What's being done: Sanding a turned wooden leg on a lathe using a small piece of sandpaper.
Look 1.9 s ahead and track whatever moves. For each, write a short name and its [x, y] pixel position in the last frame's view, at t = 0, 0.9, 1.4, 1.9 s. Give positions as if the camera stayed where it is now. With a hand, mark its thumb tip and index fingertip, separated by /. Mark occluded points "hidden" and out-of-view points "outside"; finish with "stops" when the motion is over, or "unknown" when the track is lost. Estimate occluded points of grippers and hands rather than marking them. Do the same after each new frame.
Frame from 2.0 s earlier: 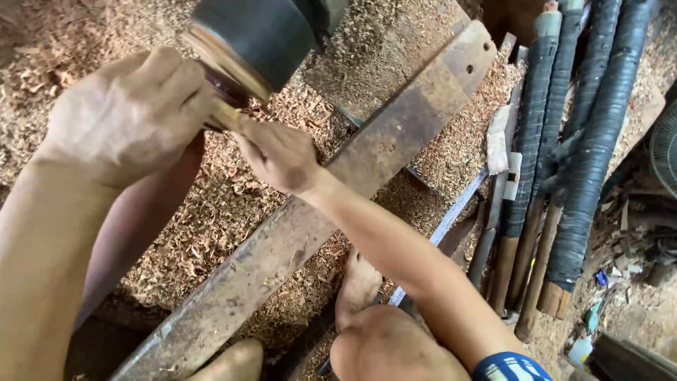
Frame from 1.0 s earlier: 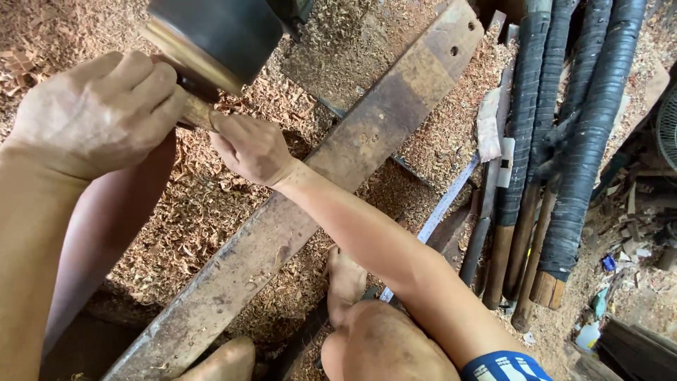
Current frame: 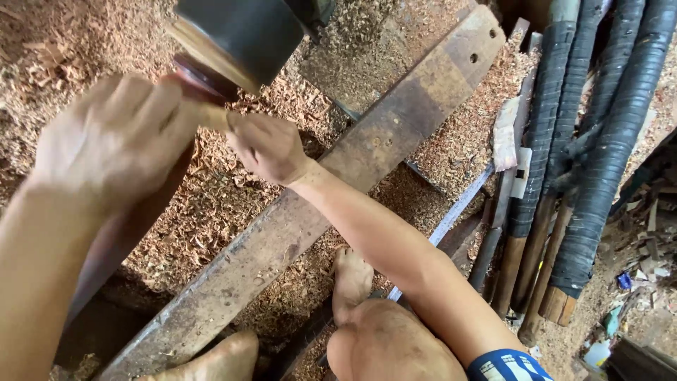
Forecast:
folded piece of tan sandpaper: [212, 115] [220, 105] [206, 107] [217, 102]
left hand: [183, 110]/[180, 107] [184, 89]/[183, 85] [182, 101]/[175, 93] [183, 81]/[181, 75]
right hand: [226, 130]/[230, 128] [229, 117]/[236, 124] [233, 111]/[231, 107] [229, 120]/[234, 121]

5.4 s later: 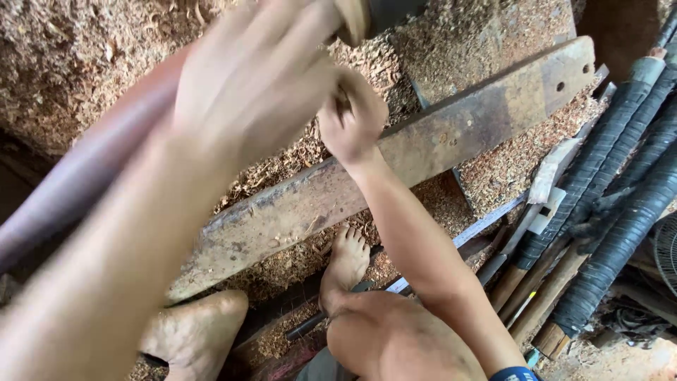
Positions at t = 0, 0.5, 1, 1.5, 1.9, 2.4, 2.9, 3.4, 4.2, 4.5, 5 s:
folded piece of tan sandpaper: hidden [286, 93] [299, 81] [301, 78] [301, 76] [298, 85] [300, 92] [281, 86] [292, 106] [286, 103] [281, 99]
left hand: [309, 79]/[307, 78] [274, 96]/[290, 92] [279, 70]/[289, 58] [272, 71]/[277, 58] [276, 72]/[280, 57] [274, 77]/[283, 69] [279, 73]/[289, 60] [261, 81]/[277, 69] [276, 90]/[279, 86] [272, 82]/[276, 81] [269, 77]/[270, 75]
right hand: [324, 84]/[320, 83] [313, 115]/[322, 99] [298, 98]/[300, 81] [307, 82]/[304, 75] [311, 80]/[305, 82] [303, 95]/[300, 88] [302, 101]/[316, 119] [295, 108]/[294, 97] [468, 120]/[473, 105] [463, 122]/[470, 104] [462, 120]/[466, 103]

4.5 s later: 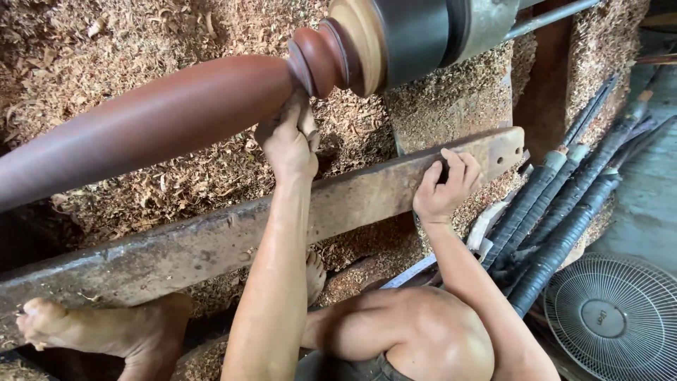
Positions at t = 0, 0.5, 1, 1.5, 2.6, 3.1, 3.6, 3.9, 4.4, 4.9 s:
folded piece of tan sandpaper: [304, 114] [301, 110] [299, 108] [298, 107] [298, 107] [294, 107] [296, 110] [289, 119] [306, 139] [305, 137]
left hand: [297, 93]/[300, 93] [296, 88]/[296, 86] [293, 89]/[292, 83] [288, 87]/[293, 86] [289, 84]/[292, 85] [293, 88]/[293, 93] [280, 90]/[291, 91] [277, 98]/[290, 103] [299, 123]/[304, 114] [288, 115]/[307, 108]

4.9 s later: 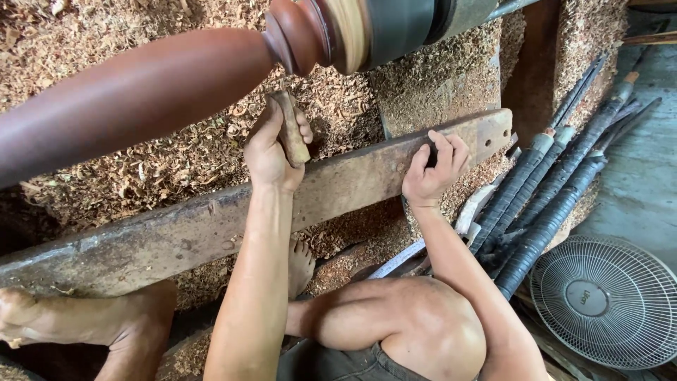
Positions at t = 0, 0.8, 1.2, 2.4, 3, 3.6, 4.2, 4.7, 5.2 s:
folded piece of tan sandpaper: [291, 127] [291, 112] [295, 111] [296, 108] [301, 105] [303, 104] [301, 103] stops
left hand: [272, 104]/[292, 97] [272, 73]/[278, 62] [276, 70]/[274, 61] [278, 67]/[266, 54] [278, 69]/[273, 58] [276, 72]/[276, 56] [275, 68]/[272, 56] [278, 67]/[258, 54] [277, 70]/[264, 57]

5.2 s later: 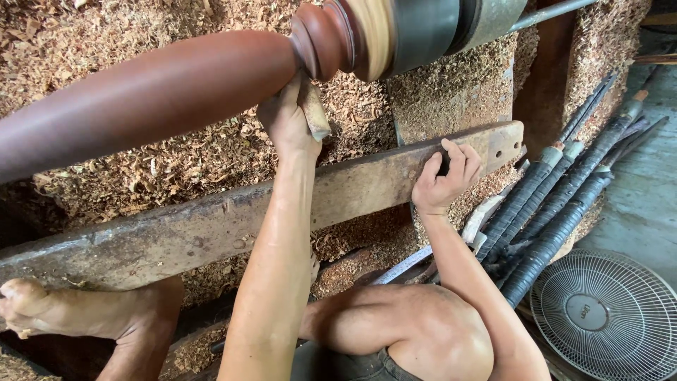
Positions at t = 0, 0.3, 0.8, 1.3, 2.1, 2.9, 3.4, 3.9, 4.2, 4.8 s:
folded piece of tan sandpaper: [314, 109] [318, 108] [315, 111] [308, 106] [308, 114] [274, 65] [276, 70] [274, 72] [258, 63] [269, 75]
left hand: [296, 73]/[283, 59] [296, 73]/[292, 62] [299, 72]/[284, 58] [289, 81]/[301, 68] [296, 95]/[298, 88] [270, 3]/[258, 13] [272, 11]/[261, 20] [274, 3]/[264, 13] [272, 20]/[259, 12] outside/[256, 7]

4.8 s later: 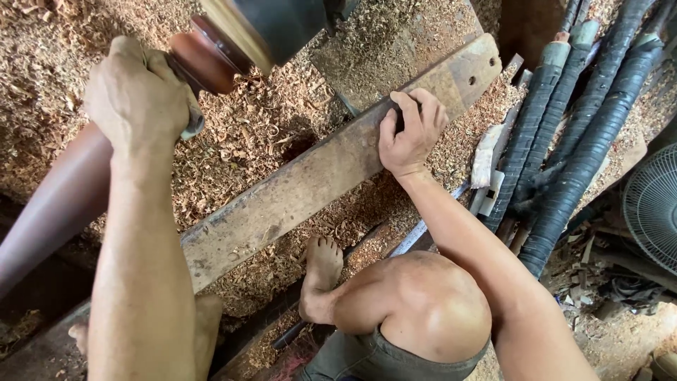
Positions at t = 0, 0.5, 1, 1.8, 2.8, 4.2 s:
folded piece of tan sandpaper: [191, 114] [196, 104] [173, 111] [188, 108] [185, 104] [246, 120]
left hand: [146, 58]/[147, 67] [143, 44]/[143, 54] [153, 61]/[151, 72] [137, 49]/[142, 60] [137, 45]/[133, 59] [229, 115]/[233, 104]
right hand: [391, 111]/[395, 94] [391, 112]/[394, 95] [390, 112]/[392, 95] [388, 110]/[390, 93] [390, 109]/[391, 93] [242, 126]/[237, 106]

